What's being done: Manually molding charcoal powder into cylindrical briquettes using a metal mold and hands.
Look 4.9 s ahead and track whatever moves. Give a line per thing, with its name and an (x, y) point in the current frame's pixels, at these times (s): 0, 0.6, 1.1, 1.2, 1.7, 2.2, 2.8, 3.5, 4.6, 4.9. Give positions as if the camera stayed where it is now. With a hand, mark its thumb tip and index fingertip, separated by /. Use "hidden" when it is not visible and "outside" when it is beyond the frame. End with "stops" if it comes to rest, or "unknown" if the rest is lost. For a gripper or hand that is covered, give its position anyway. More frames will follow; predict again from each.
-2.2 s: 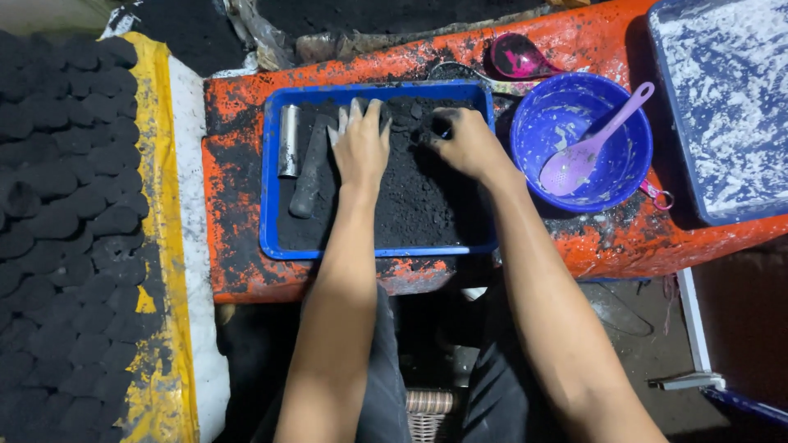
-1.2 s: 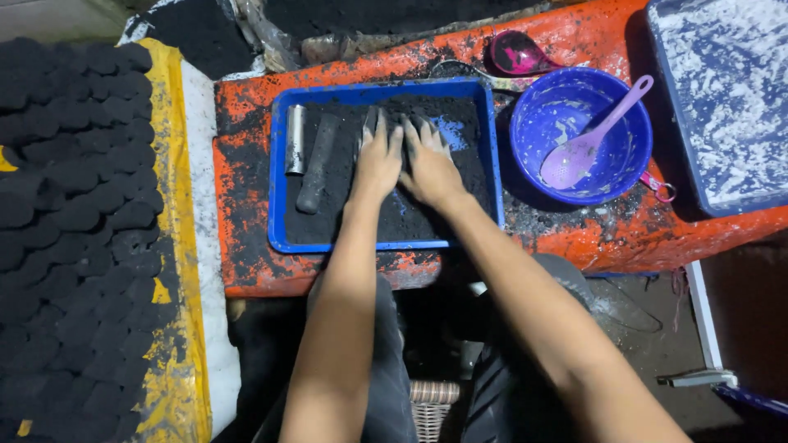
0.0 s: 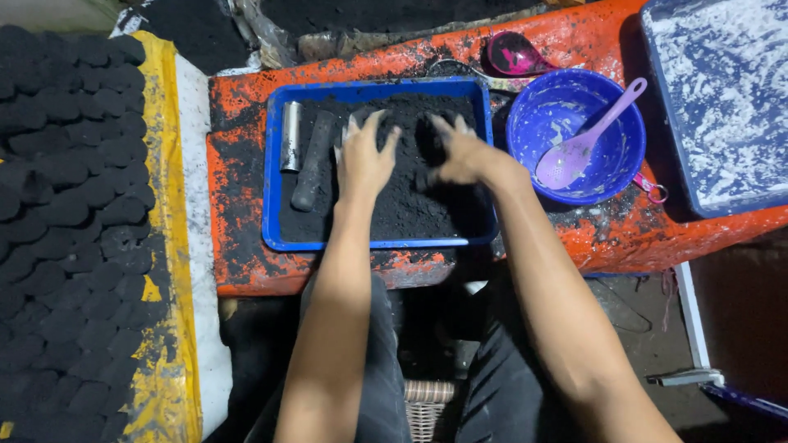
black charcoal powder: (404, 165) (398, 165) (401, 164) (405, 165) (391, 165) (398, 167) (407, 167) (407, 172) (389, 153) (392, 156)
left hand: (396, 131)/(382, 111) (385, 114)/(375, 116) (390, 117)/(376, 116) (397, 129)/(375, 110) (412, 144)/(383, 121) (373, 124)/(367, 128) (432, 211)/(413, 147) (417, 153)/(388, 136) (383, 132)/(369, 113) (376, 130)/(365, 124)
right hand: (439, 181)/(433, 118) (416, 153)/(413, 110) (413, 132)/(421, 102) (418, 155)/(421, 101) (398, 184)/(403, 126) (432, 158)/(428, 149) (435, 131)/(435, 124) (434, 187)/(434, 147) (388, 144)/(394, 115) (404, 139)/(400, 112)

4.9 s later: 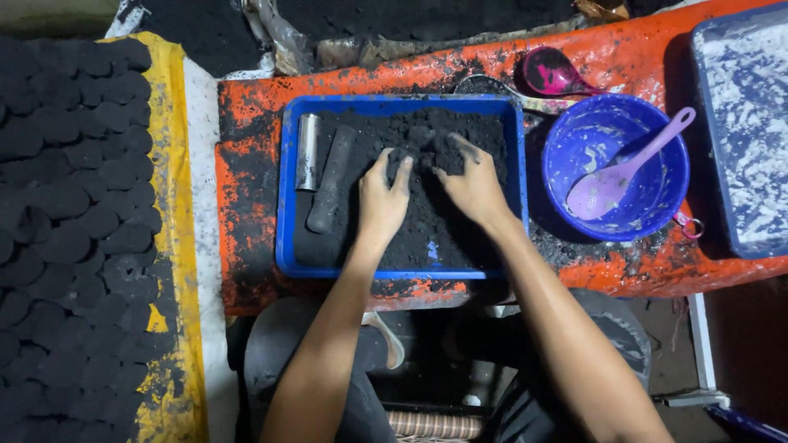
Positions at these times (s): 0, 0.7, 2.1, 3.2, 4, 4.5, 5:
left hand: (407, 159)/(393, 149) (410, 166)/(402, 160) (416, 172)/(406, 140) (431, 172)/(423, 153) (426, 170)/(414, 164) stops
right hand: (436, 169)/(433, 140) (450, 173)/(457, 174) (451, 162)/(459, 129) (461, 145)/(463, 134) (454, 161)/(454, 178) (448, 247)/(433, 216) (463, 180)/(460, 142)

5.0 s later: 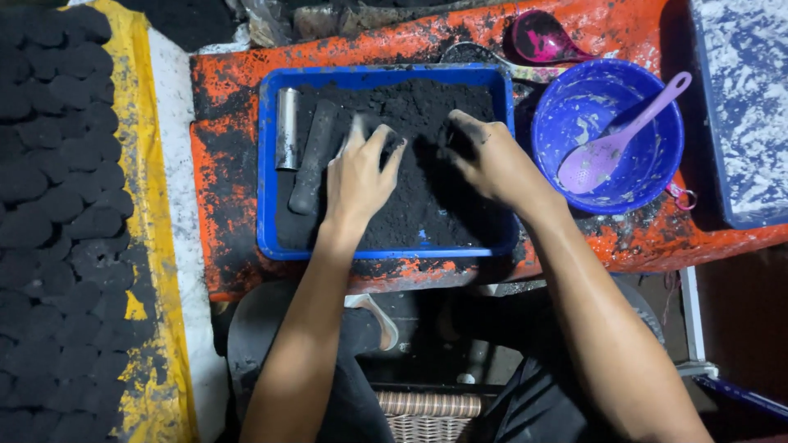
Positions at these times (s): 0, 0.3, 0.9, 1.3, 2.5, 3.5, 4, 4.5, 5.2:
left hand: (402, 146)/(391, 133) (423, 175)/(398, 116) (392, 147)/(383, 125) (398, 146)/(390, 122) (431, 201)/(438, 184) (399, 149)/(390, 112) (404, 156)/(381, 105) (405, 158)/(398, 133) (390, 143)/(379, 122)
right hand: (445, 154)/(442, 114) (447, 201)/(432, 121) (419, 164)/(413, 141) (442, 122)/(443, 131) (444, 136)/(443, 131) (460, 223)/(442, 127) (430, 172)/(423, 124) (420, 166)/(410, 127) (433, 142)/(430, 115)

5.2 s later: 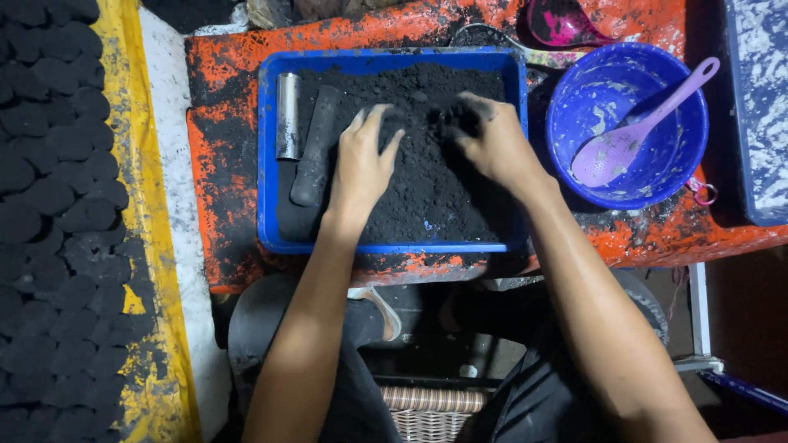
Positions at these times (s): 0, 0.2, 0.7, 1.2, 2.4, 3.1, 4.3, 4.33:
left hand: (400, 129)/(388, 106) (400, 125)/(380, 118) (388, 134)/(388, 116) (410, 130)/(407, 95) (399, 105)/(390, 73) (408, 140)/(396, 112) (401, 129)/(383, 109) (400, 129)/(382, 108)
right hand: (446, 129)/(444, 100) (465, 131)/(469, 118) (408, 182)/(403, 161) (414, 131)/(424, 118) (431, 209)/(453, 119) (410, 154)/(413, 121) (440, 146)/(455, 110) (445, 157)/(455, 110)

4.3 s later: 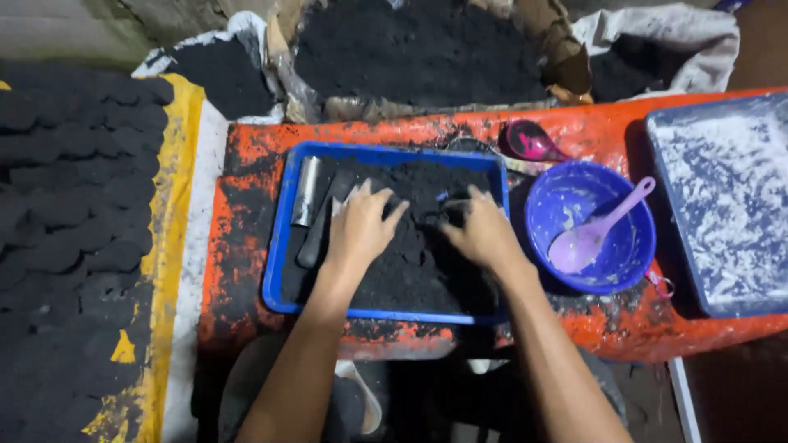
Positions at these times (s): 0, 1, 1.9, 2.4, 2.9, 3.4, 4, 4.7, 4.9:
black charcoal powder: (416, 236) (421, 238) (432, 235) (425, 238) (424, 240) (420, 240) (422, 240) (428, 249) (431, 245)
left hand: (406, 206)/(391, 189) (410, 200)/(402, 183) (422, 220)/(417, 188) (412, 264)/(422, 241) (430, 236)/(406, 238) (410, 252)/(410, 214) (401, 263)/(396, 215) (417, 255)/(403, 242) (404, 265)/(403, 243)
right hand: (440, 234)/(449, 197) (445, 232)/(442, 187) (448, 222)/(441, 191) (455, 209)/(456, 187) (435, 255)/(435, 211) (430, 223)/(433, 227) (460, 278)/(445, 223) (452, 247)/(449, 233) (472, 251)/(469, 233)

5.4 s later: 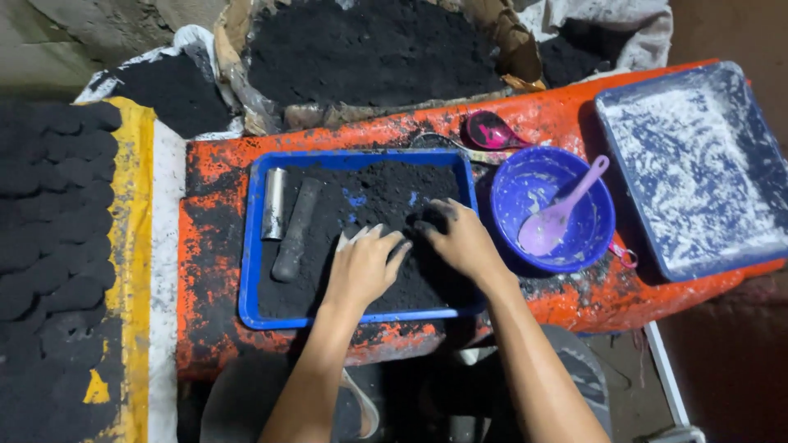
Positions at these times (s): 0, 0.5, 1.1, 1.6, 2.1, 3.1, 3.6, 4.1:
black charcoal powder: (404, 236) (391, 227) (392, 234) (395, 237) (397, 233) (396, 236) (394, 232) (389, 232)
left hand: (404, 247)/(401, 236) (371, 246)/(370, 216) (384, 245)/(377, 219) (383, 238)/(378, 220) (380, 242)/(382, 220) (382, 237)/(382, 211) (380, 234)/(379, 210) (374, 244)/(376, 221)
right hand: (425, 230)/(427, 205) (417, 268)/(404, 216) (403, 265)/(395, 219) (408, 234)/(406, 199) (414, 219)/(412, 202) (427, 276)/(423, 255) (416, 229)/(413, 215) (405, 275)/(392, 246)

